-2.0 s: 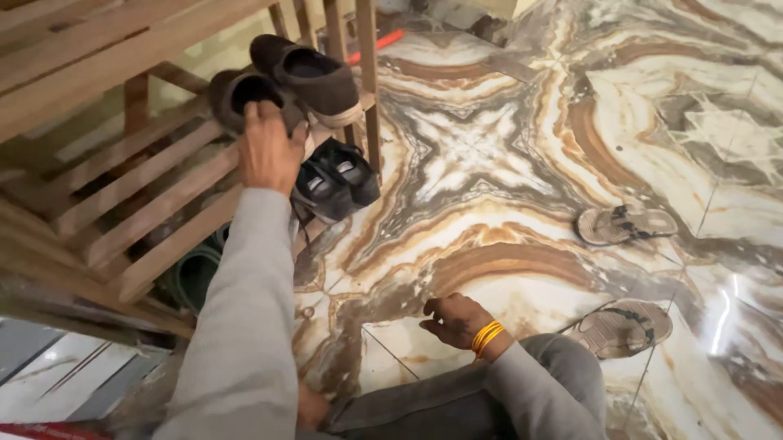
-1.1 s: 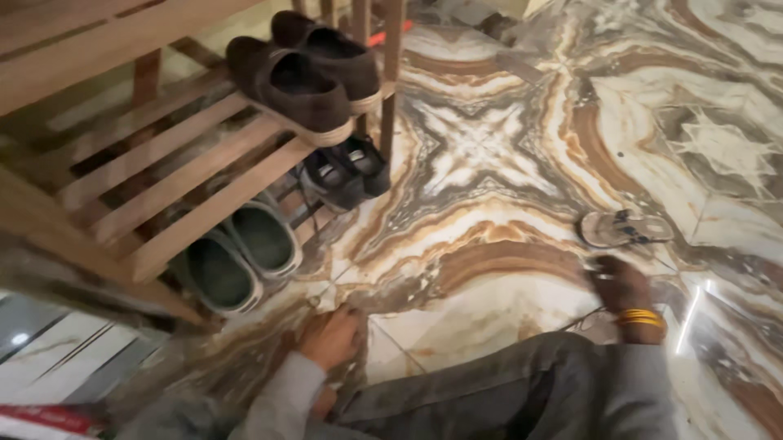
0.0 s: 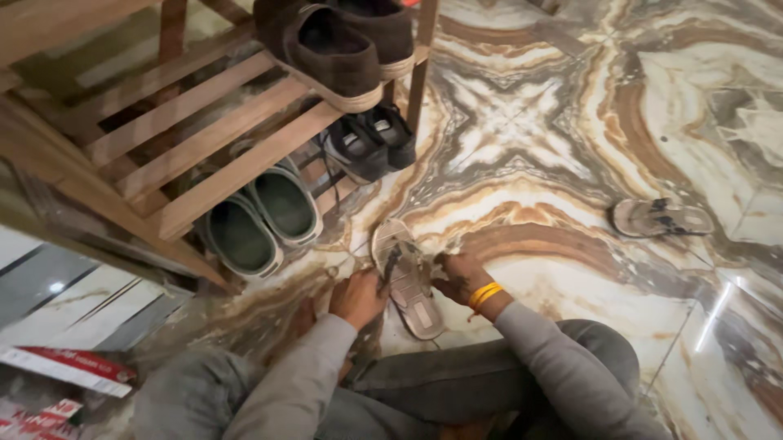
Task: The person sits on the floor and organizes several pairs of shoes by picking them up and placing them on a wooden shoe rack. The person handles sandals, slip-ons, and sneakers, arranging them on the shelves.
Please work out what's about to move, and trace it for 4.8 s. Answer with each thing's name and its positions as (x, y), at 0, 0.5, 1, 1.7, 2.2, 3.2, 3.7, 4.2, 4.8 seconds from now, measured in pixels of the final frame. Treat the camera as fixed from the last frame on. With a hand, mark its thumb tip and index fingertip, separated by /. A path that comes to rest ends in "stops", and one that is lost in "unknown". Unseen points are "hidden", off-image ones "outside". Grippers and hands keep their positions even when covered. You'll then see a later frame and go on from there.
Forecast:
beige flip-flop: (406, 279) (403, 279) (368, 244) (158, 147) (161, 141) (149, 155) stops
beige flip-flop: (662, 219) (662, 219) (662, 219) (662, 219) (662, 219) (658, 220) (641, 217) (516, 259) (412, 299)
left hand: (389, 291)/(377, 284) (390, 282)/(382, 282) (343, 268)/(334, 261) (223, 173)/(188, 150) (254, 179)/(241, 159) (393, 333)/(393, 322) (396, 335)/(394, 338) (389, 329)/(392, 330) (380, 312)/(376, 305)
right hand: (434, 283)/(437, 263) (477, 270)/(486, 254) (494, 264)/(505, 253) (485, 271)/(498, 260) (492, 274)/(503, 262) (638, 221)/(698, 222) (612, 236)/(644, 247) (516, 264)/(527, 264) (437, 270)/(439, 266)

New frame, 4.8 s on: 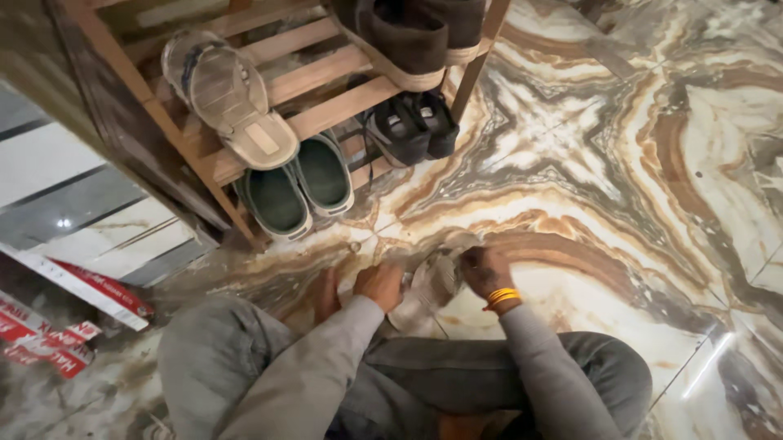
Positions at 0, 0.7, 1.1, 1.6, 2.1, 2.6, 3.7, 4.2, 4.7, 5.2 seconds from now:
beige flip-flop: (431, 284) (440, 270) (441, 275) (422, 242) (390, 183) (299, 70) (291, 76) stops
left hand: (399, 291)/(396, 283) (417, 305)/(422, 292) (422, 295)/(413, 290) (413, 260)/(400, 263) (383, 192)/(371, 200) (282, 55)/(260, 48) (395, 313)/(396, 308) (392, 310)/(395, 304) (390, 308)/(396, 299) (389, 315)/(394, 301)
right hand: (462, 260)/(463, 256) (449, 270)/(468, 267) (463, 263)/(469, 265) (449, 249)/(449, 244) (481, 220)/(478, 229) (462, 238)/(466, 244) (445, 266)/(448, 267) (445, 274)/(450, 276) (443, 279)/(450, 283) (435, 278)/(440, 278)

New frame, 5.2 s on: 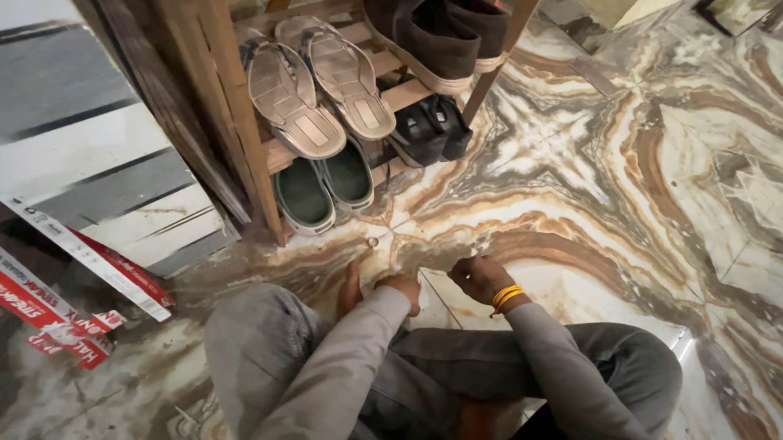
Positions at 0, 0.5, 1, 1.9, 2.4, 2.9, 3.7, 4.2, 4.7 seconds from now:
black sneaker: (415, 133) (415, 133) (417, 132) (430, 182) (583, 250) (629, 263) stops
black sneaker: (450, 127) (450, 127) (450, 127) (450, 127) (450, 127) (450, 127) (451, 158) (568, 212) (586, 204)
left hand: (405, 310)/(408, 298) (404, 314)/(405, 297) (404, 317)/(405, 303) (403, 314)/(403, 304) (401, 307)/(401, 298) (403, 313)/(404, 306) (407, 315)/(407, 310) (408, 299)/(408, 296) (369, 220)/(355, 194)
right hand: (451, 275)/(455, 275) (473, 182)/(466, 179) (468, 129)/(460, 132) (466, 225)/(457, 206) (553, 270)/(562, 256) (518, 230)/(535, 211) (468, 204)/(476, 194) (544, 235)/(568, 234) (498, 278)/(509, 270)

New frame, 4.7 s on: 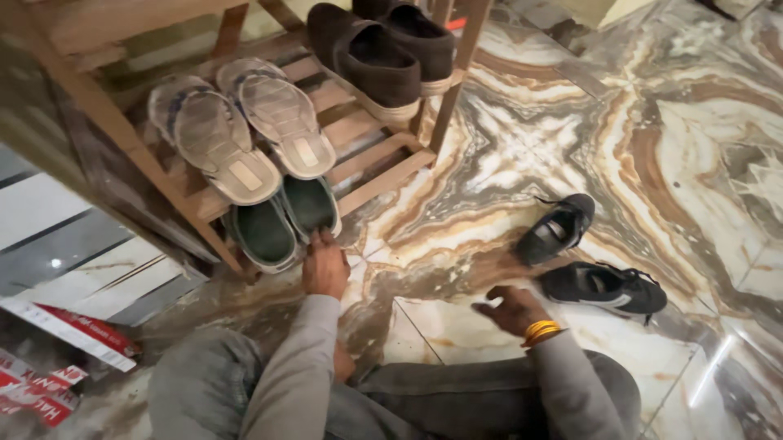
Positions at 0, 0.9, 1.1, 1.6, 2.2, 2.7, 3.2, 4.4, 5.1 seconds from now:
green clog: (311, 205) (497, 264) (540, 257) (599, 310) (604, 318) (588, 335) (606, 337) stops
green clog: (262, 233) (262, 233) (262, 233) (262, 233) (262, 233) (262, 233) (247, 223) (454, 285) (503, 235)
left hand: (340, 253)/(323, 228) (433, 304)/(440, 299) (442, 289)/(447, 267) (409, 279)/(411, 261) (405, 284)/(405, 267) (397, 273)/(393, 257) (302, 223)/(284, 221) (444, 341)/(468, 312) (433, 358)/(433, 345)
right hand: (475, 305)/(489, 295) (509, 276)/(547, 246) (567, 270)/(604, 254) (626, 331)/(661, 336) (631, 333)/(665, 329) (615, 323)/(632, 320) (465, 309)/(466, 297) (463, 288)/(480, 268) (526, 229)/(545, 215)

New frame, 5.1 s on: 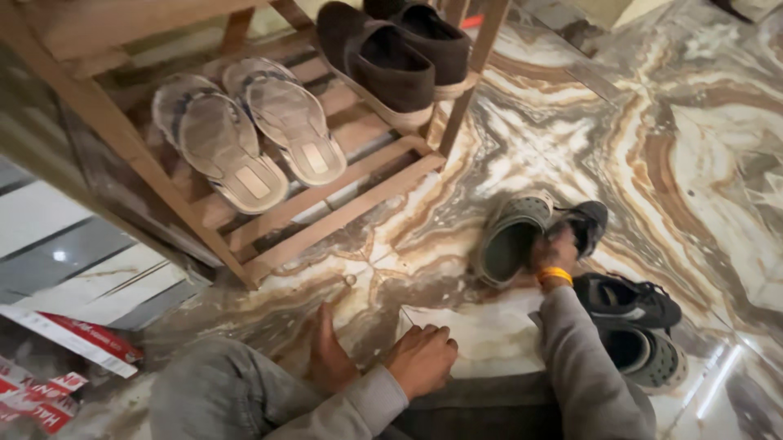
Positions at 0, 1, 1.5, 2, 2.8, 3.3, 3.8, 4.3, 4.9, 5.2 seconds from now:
brown slip-on shoe: (377, 67) (377, 67) (390, 48) (417, 230) (416, 284) (421, 282) (416, 281) (439, 262) (602, 223) (601, 218)
brown slip-on shoe: (423, 43) (423, 43) (423, 43) (423, 43) (423, 43) (395, 35) (449, 123) (670, 262) (686, 280) (702, 277)
left hand: (444, 369)/(443, 355) (433, 262)/(425, 220) (447, 109)/(411, 78) (417, 315)/(415, 295) (411, 355)/(412, 339) (416, 354)/(415, 343) (415, 354)/(413, 336) (431, 324)/(434, 309) (576, 281)/(617, 243) (471, 285)/(497, 257)
right hand: (536, 233)/(557, 219) (471, 335)/(473, 316) (475, 328)/(478, 315) (480, 314)/(489, 305) (426, 234)/(427, 221) (433, 87)/(452, 21) (486, 186)/(515, 181) (639, 256)/(663, 267) (663, 276)/(709, 275) (649, 258)/(668, 251)

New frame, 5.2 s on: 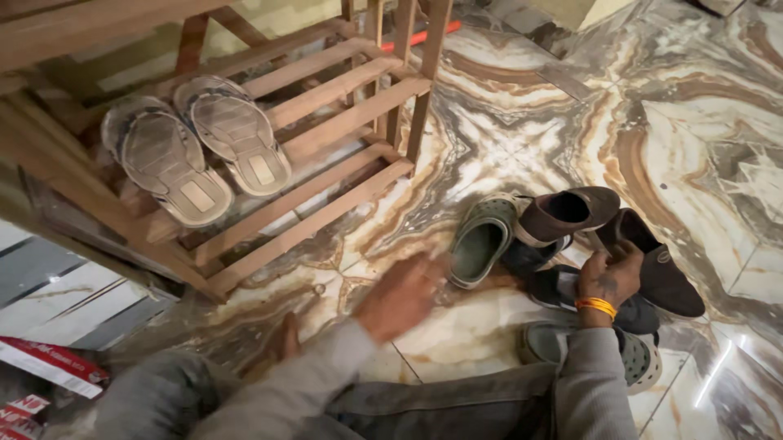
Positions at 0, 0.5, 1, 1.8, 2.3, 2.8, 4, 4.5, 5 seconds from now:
beige flip-flop: (165, 160) (149, 140) (213, 162) (627, 248) (590, 244) stops
beige flip-flop: (232, 134) (236, 129) (294, 162) (665, 274) (603, 271) stops
green clog: (482, 241) (482, 241) (482, 241) (482, 241) (482, 241) (488, 239) (425, 295) (425, 295) (431, 294)
left hand: (423, 287)/(446, 257) (231, 143)/(202, 113) (276, 176)/(258, 151) (644, 288)/(673, 265) (469, 321)/(472, 305) (363, 350)/(360, 344) (366, 307)/(360, 303) (327, 296)/(323, 282) (356, 304)/(344, 288)
right hand: (605, 249)/(624, 241) (477, 264)/(477, 259) (415, 311)/(414, 305) (419, 357)/(412, 344) (407, 359)/(409, 345) (456, 292)/(476, 276) (423, 308)/(446, 324) (425, 309)/(445, 322) (444, 304)/(453, 317)

